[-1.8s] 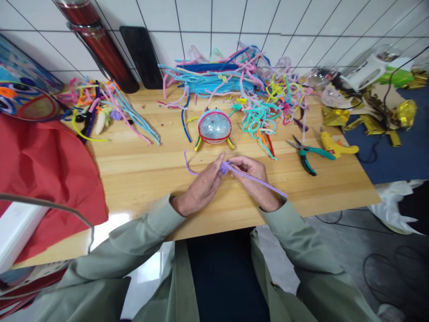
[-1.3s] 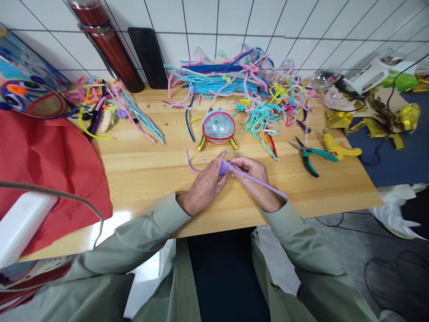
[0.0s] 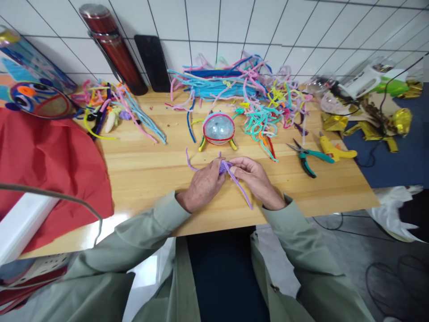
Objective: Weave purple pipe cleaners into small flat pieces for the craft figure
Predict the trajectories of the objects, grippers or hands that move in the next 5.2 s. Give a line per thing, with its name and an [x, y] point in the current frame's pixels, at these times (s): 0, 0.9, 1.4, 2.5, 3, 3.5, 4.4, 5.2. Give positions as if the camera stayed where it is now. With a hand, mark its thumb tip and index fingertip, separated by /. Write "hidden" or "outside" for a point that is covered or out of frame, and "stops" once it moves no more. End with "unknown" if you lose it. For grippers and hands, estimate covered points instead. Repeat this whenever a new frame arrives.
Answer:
purple pipe cleaner: [235, 180] [230, 165] [231, 163] [229, 162] [229, 161] [228, 162] [226, 167] [228, 163]
left hand: [222, 173]/[223, 161] [224, 172]/[224, 168] [224, 171]/[225, 166] [224, 171]/[226, 168] [225, 170]/[225, 168] [226, 169]/[224, 169] [226, 158]/[225, 170] [233, 166]/[224, 174]

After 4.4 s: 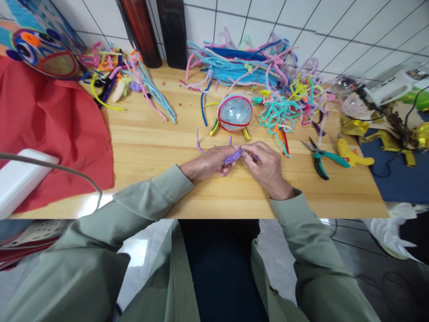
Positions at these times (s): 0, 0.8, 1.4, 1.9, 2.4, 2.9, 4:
left hand: [240, 145]/[237, 158] [249, 151]/[235, 162] [244, 146]/[236, 161] [248, 148]/[238, 161] [250, 152]/[237, 162] [248, 155]/[236, 163] [244, 151]/[242, 153]
right hand: [244, 152]/[236, 149] [247, 152]/[237, 151] [246, 151]/[243, 149] [248, 150]/[244, 151] [247, 152]/[244, 152] [249, 154]/[248, 158] [252, 152]/[251, 156]

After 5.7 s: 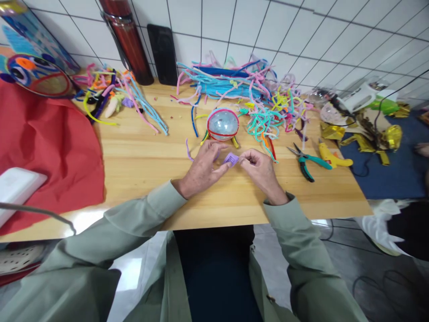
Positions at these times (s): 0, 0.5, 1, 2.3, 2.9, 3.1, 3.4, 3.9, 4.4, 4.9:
purple pipe cleaner: [237, 159] [231, 161] [230, 161] [230, 162] [232, 161] [233, 163] [233, 164] [236, 169] stops
left hand: [229, 164]/[229, 151] [236, 168]/[229, 166] [237, 165]/[230, 167] [236, 166]/[229, 167] [236, 163]/[229, 166] [236, 166]/[230, 167] [239, 168]/[231, 170] [239, 173]/[233, 173] [243, 180]/[237, 180] [244, 183]/[237, 181]
right hand: [240, 160]/[240, 163] [237, 164]/[238, 166] [237, 163]/[238, 164] [235, 163]/[237, 164] [237, 168]/[234, 169] [239, 168]/[236, 167] [237, 173]/[236, 166] [237, 179]/[238, 171] [239, 182]/[239, 174] [241, 183]/[241, 178]

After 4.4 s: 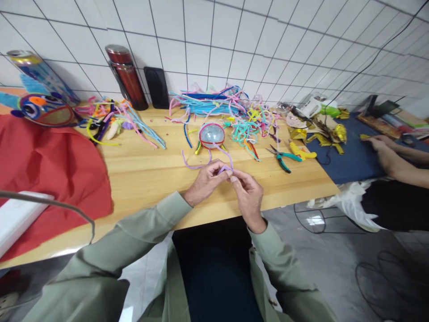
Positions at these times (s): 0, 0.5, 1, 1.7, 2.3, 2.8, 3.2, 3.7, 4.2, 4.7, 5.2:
purple pipe cleaner: [229, 168] [228, 167] [227, 167] [227, 177] [229, 186] [229, 184] [230, 184] [230, 187] [232, 185] [230, 179] [230, 179]
left hand: [234, 172]/[229, 176] [235, 175]/[229, 177] [236, 177]/[227, 176] [239, 190]/[236, 184] [238, 184]/[229, 184] [238, 182]/[228, 182] [233, 178]/[229, 186] [232, 185]/[228, 186] [233, 184]/[230, 186] [229, 176]/[226, 179] [229, 174]/[226, 178]
right hand: [231, 177]/[230, 172] [232, 177]/[232, 174] [233, 178]/[232, 177] [240, 172]/[241, 177] [237, 178]/[236, 180] [234, 175]/[235, 177] [237, 174]/[237, 176] [235, 177]/[236, 178] [234, 173]/[235, 177] [238, 181]/[237, 178] [229, 182]/[227, 180]

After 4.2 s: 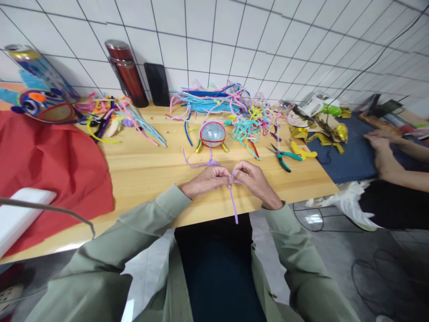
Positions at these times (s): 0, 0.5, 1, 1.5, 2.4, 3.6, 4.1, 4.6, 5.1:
purple pipe cleaner: [232, 183] [230, 177] [231, 177] [234, 175] [235, 177] [236, 174] [237, 173] [229, 182] [218, 182]
left hand: [233, 182]/[230, 185] [229, 174]/[226, 177] [230, 173]/[226, 177] [227, 178]/[226, 180] [229, 185]/[228, 188] [229, 183]/[226, 186] [231, 179]/[225, 182] [229, 178]/[226, 181] [219, 178]/[211, 182]
right hand: [234, 172]/[236, 175] [238, 180]/[237, 176] [229, 181]/[227, 179] [234, 178]/[232, 177] [234, 176]/[237, 177] [237, 173]/[239, 173] [235, 173]/[237, 173] [229, 190]/[222, 192] [257, 184]/[253, 176]

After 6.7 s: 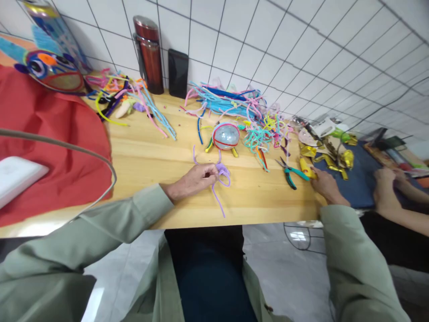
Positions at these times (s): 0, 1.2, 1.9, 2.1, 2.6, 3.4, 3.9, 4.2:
purple pipe cleaner: [219, 180] [211, 166] stops
yellow hot glue gun: [308, 168] [240, 165] [238, 169] [238, 172] stops
left hand: [220, 179]/[212, 181] [209, 164]/[205, 170] [208, 167]/[206, 172] stops
right hand: [312, 175]/[309, 175] [235, 174]/[233, 168] [233, 177]/[231, 171] [233, 180]/[231, 173] [235, 180]/[233, 176] [236, 181]/[235, 179] stops

